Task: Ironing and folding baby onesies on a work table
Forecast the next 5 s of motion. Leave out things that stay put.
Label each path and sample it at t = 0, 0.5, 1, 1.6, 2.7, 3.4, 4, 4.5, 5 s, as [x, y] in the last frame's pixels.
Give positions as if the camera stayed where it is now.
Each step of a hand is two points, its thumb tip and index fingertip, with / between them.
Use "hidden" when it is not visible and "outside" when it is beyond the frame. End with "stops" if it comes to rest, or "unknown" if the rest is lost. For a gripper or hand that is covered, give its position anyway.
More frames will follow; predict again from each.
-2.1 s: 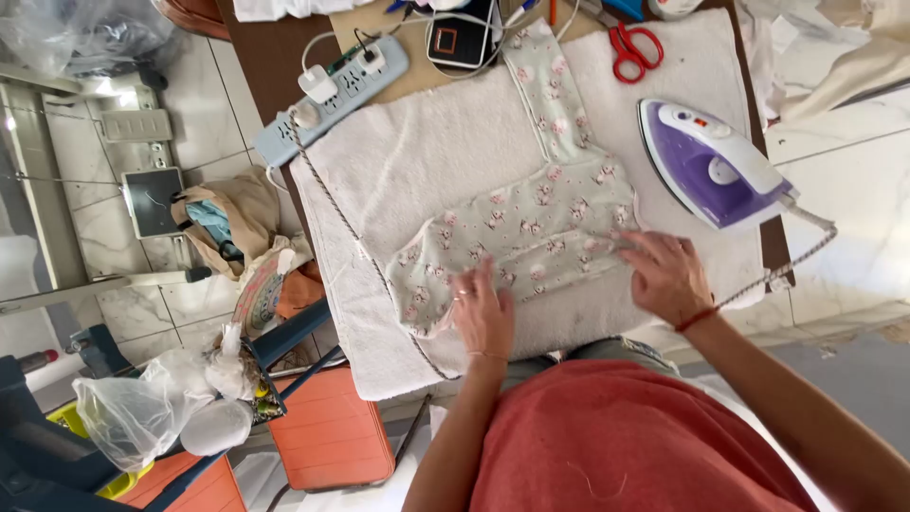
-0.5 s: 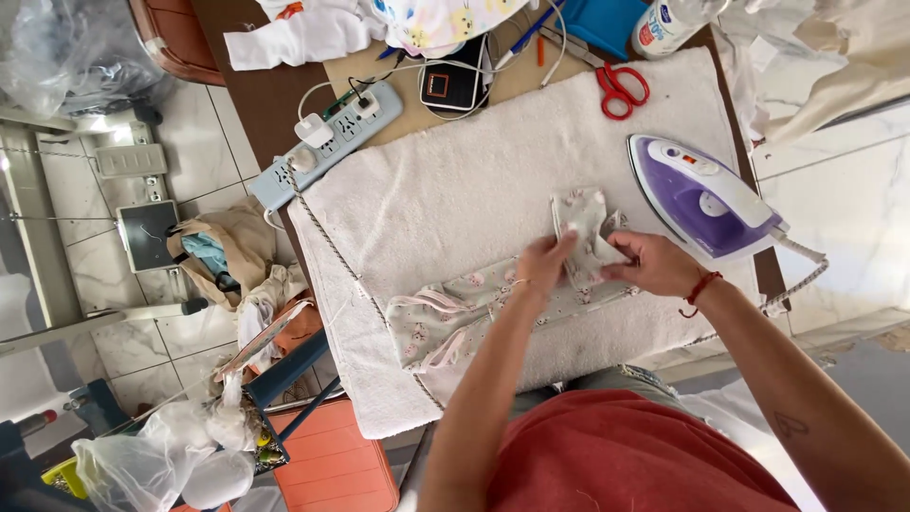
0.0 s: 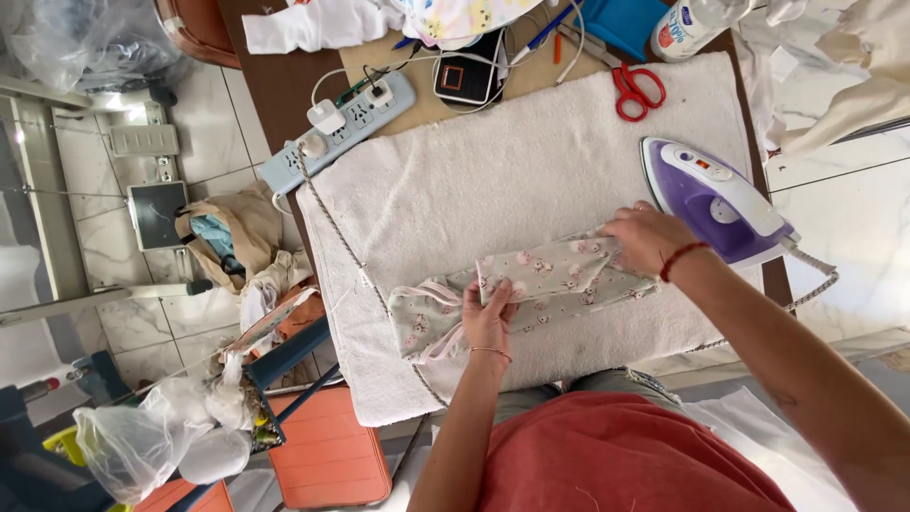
pale green printed baby onesie: [523, 289] [529, 291] [512, 290] [570, 271] [581, 271] [587, 269] [581, 265] [567, 276] [662, 123]
left hand: [505, 284]/[489, 281] [504, 301]/[503, 264] [433, 305]/[408, 308] [576, 328]/[578, 296] [575, 302]/[556, 256] [581, 320]/[556, 256] [582, 301]/[569, 260] [533, 308]/[504, 284] [586, 257]/[596, 236]
right hand: [620, 263]/[614, 248] [562, 245]/[570, 226] [528, 290]/[513, 253] [582, 289]/[581, 267] [606, 233]/[606, 227] [637, 289]/[646, 279] [587, 288]/[568, 268] [613, 279]/[606, 250] [705, 176]/[714, 104]

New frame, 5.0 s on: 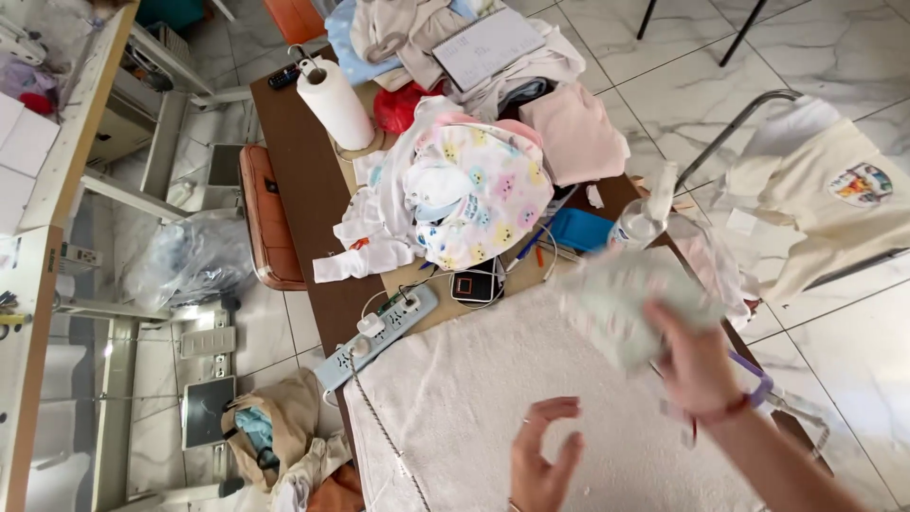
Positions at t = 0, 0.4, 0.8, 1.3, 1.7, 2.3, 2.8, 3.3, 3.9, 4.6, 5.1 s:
pale green printed baby onesie: [633, 302] [579, 119] [591, 149] stops
white baby onesie with orange bear: [370, 245] [370, 245] [370, 245] [370, 239] [357, 217] [529, 419] outside [568, 474] [557, 438] [555, 424] [556, 448]
left hand: [578, 437]/[582, 419] [521, 442]/[515, 423] [463, 364]/[466, 354] [374, 265]/[364, 236] [337, 231]/[333, 230] outside/[535, 492] outside [484, 472]/[466, 447] [527, 493]/[512, 481] [527, 458]/[520, 453] [549, 476]/[560, 485]
right hand: [664, 353]/[649, 304] [587, 134]/[587, 139] [535, 297]/[534, 287] [502, 373]/[491, 344] [503, 376]/[492, 346] [553, 481]/[548, 434] outside [618, 424]/[616, 400] [611, 477]/[621, 456] [512, 467]/[527, 451] [549, 494]/[568, 500]

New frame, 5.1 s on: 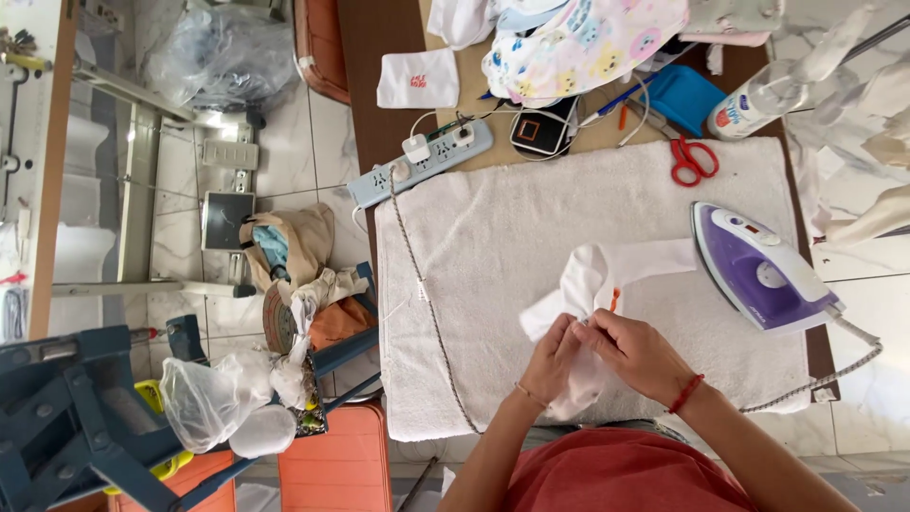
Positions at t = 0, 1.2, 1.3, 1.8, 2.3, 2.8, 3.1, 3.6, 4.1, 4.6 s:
white baby onesie with orange bear: [586, 306] [603, 348] [601, 350] [626, 377] [644, 342] [586, 280] [590, 282] [601, 290] [593, 295] [593, 295]
purple and white iron: [761, 267] [761, 267] [761, 267] [761, 267] [761, 267] [761, 267] [761, 267] [761, 267] [761, 267] [775, 281]
left hand: [575, 325]/[583, 337] [607, 405]/[600, 426] [608, 398]/[596, 422] [639, 476]/[624, 493] [509, 351]/[498, 362] [530, 312]/[533, 321] [552, 352]/[546, 355] [542, 288]/[536, 254] [529, 269]/[497, 261] [511, 266]/[499, 266]
right hand: [579, 335]/[595, 345] [629, 419]/[645, 433] [627, 426]/[651, 429] [656, 493]/[683, 495] [841, 337]/[836, 332] [727, 237]/[721, 251] [719, 229]/[726, 248] [619, 321]/[610, 316] [689, 294]/[683, 290] [767, 264]/[786, 246]

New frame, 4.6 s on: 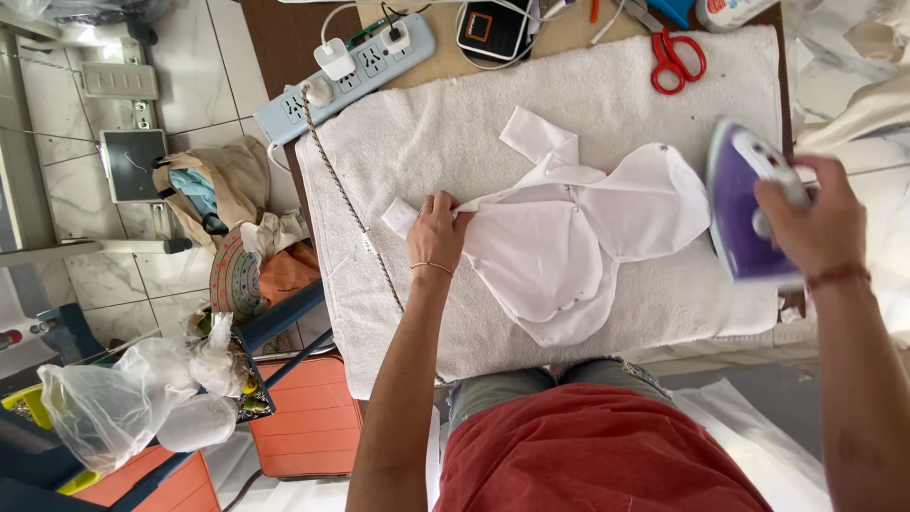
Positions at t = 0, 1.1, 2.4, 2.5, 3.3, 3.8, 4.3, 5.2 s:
white baby onesie with orange bear: [562, 235] [544, 219] [526, 220] [524, 220] [534, 223] stops
purple and white iron: [754, 202] [524, 275] [557, 258] [531, 253] [508, 242] [472, 239] [477, 240] [522, 247]
left hand: [468, 208]/[454, 209] [436, 212]/[426, 209] [429, 211]/[421, 210] [429, 211]/[422, 211] [422, 216]/[414, 223] stops
right hand: [761, 191]/[782, 167] [511, 290]/[499, 252] [537, 264]/[542, 227] [514, 257]/[519, 222] [480, 255]/[489, 213] [442, 247]/[453, 206] [448, 248]/[456, 209] [507, 265]/[499, 226]

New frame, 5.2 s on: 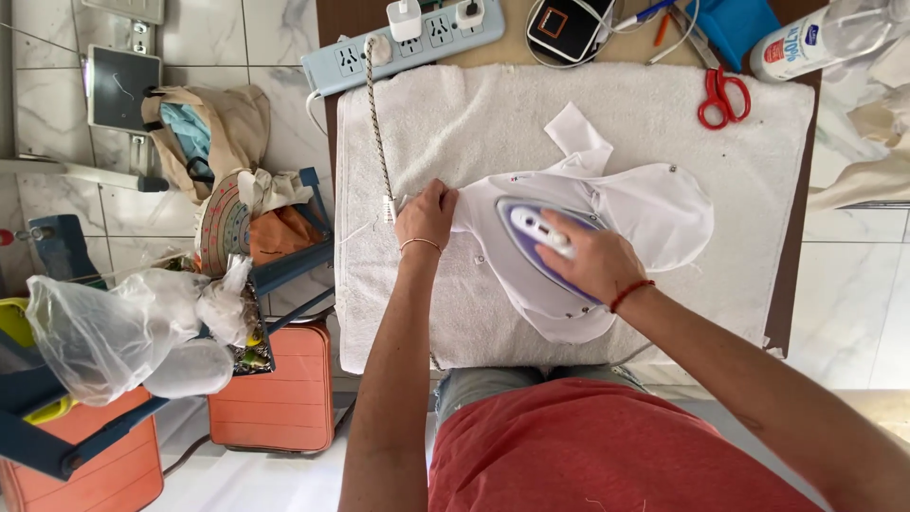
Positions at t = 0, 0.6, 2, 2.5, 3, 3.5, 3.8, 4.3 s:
purple and white iron: [552, 245] [705, 295] [765, 328] stops
left hand: [455, 193]/[446, 204] [490, 234]/[504, 216] [581, 341]/[567, 327] [573, 322]/[563, 322] [570, 319]/[557, 319] [567, 308]/[557, 312] [559, 306]/[561, 309] [555, 303]/[556, 305]
right hand: [542, 258]/[539, 219] [697, 297]/[708, 252] [600, 332]/[602, 324] [588, 319]/[589, 313] [583, 312]/[588, 310] [584, 306]/[587, 302] [586, 304]/[590, 302] [561, 248]/[566, 232]

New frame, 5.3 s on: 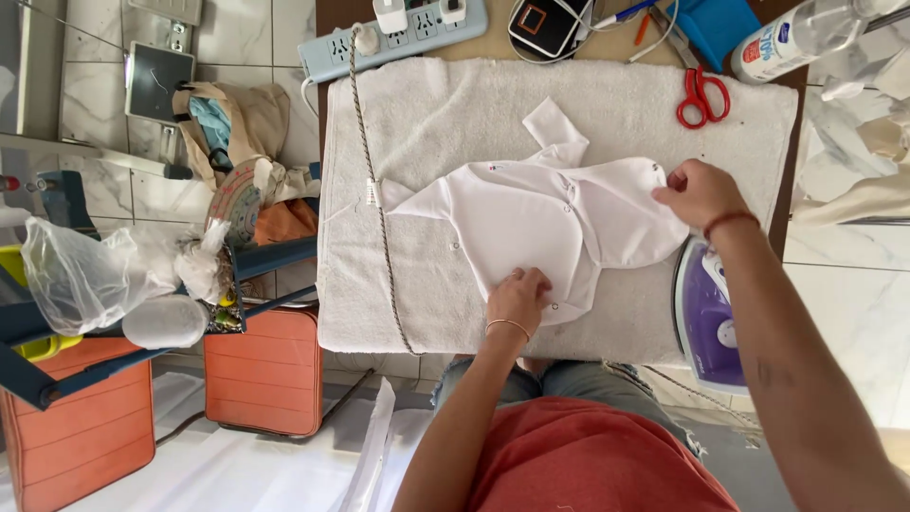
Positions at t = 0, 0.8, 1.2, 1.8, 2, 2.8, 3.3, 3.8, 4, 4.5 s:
white baby onesie with orange bear: [547, 220] [576, 129] [539, 194] [532, 199] stops
purple and white iron: [711, 313] [711, 313] [711, 313] [694, 307] [598, 267] [603, 280] [585, 262] [535, 266] [563, 260] [629, 273]
left hand: [539, 291]/[541, 288] [521, 129]/[520, 115] [488, 247]/[476, 235] [485, 254]/[481, 248] [485, 239]/[479, 243] [486, 247]/[464, 230] [485, 245]/[469, 229] [472, 235]/[463, 226] [461, 239]/[461, 233] [523, 301]/[518, 288]
right hand: [654, 197]/[668, 193] [726, 322]/[740, 314] [585, 342]/[588, 336] [691, 295]/[706, 270] [601, 294]/[593, 252] [603, 295]/[599, 255] [577, 278]/[575, 242] [521, 275]/[519, 242] [557, 269]/[557, 237] [623, 276]/[624, 241]

